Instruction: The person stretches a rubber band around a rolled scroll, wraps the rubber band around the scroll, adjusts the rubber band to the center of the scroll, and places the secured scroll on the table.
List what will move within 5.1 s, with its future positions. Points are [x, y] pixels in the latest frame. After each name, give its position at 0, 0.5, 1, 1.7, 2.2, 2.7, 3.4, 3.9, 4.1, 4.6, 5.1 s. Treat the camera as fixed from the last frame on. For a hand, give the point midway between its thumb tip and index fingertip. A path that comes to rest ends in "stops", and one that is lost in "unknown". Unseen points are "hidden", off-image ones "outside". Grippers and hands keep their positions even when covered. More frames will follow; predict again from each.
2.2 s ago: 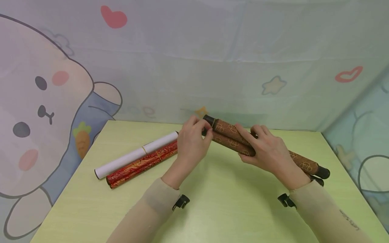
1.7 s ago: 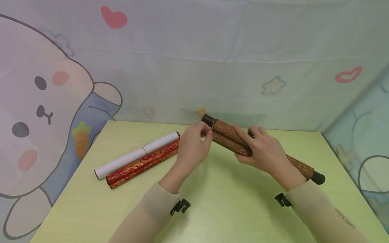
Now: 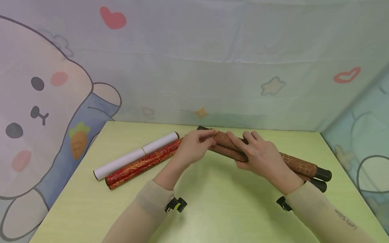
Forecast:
brown patterned scroll: [260, 157] [258, 153] [257, 149] [251, 151] [248, 148] [246, 145] [239, 147] [239, 147] [239, 147] [235, 151] [227, 148]
thin yellow rubber band: [215, 136] [214, 132] [215, 129] [215, 128] [217, 126] [215, 120] [211, 118] [211, 118] [211, 117] [216, 116] [207, 108]
left hand: [213, 134] [211, 139] [213, 143] [213, 139] [214, 144] [211, 140] [209, 118] [211, 120] [211, 121] [214, 121] [203, 110]
right hand: [229, 147] [231, 143] [233, 139] [232, 139] [231, 138] [230, 136] [225, 139] [224, 139] [225, 139] [223, 139] [221, 146]

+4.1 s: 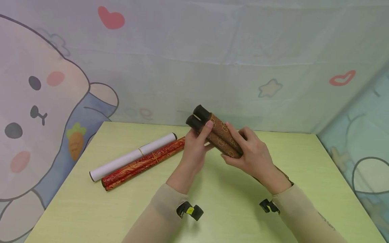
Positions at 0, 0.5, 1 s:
brown patterned scroll: [236, 148] [233, 152] [225, 149]
thin yellow rubber band: [209, 118] [214, 117] [205, 109]
left hand: [209, 122] [212, 122] [201, 111]
right hand: [222, 139] [221, 140] [219, 147]

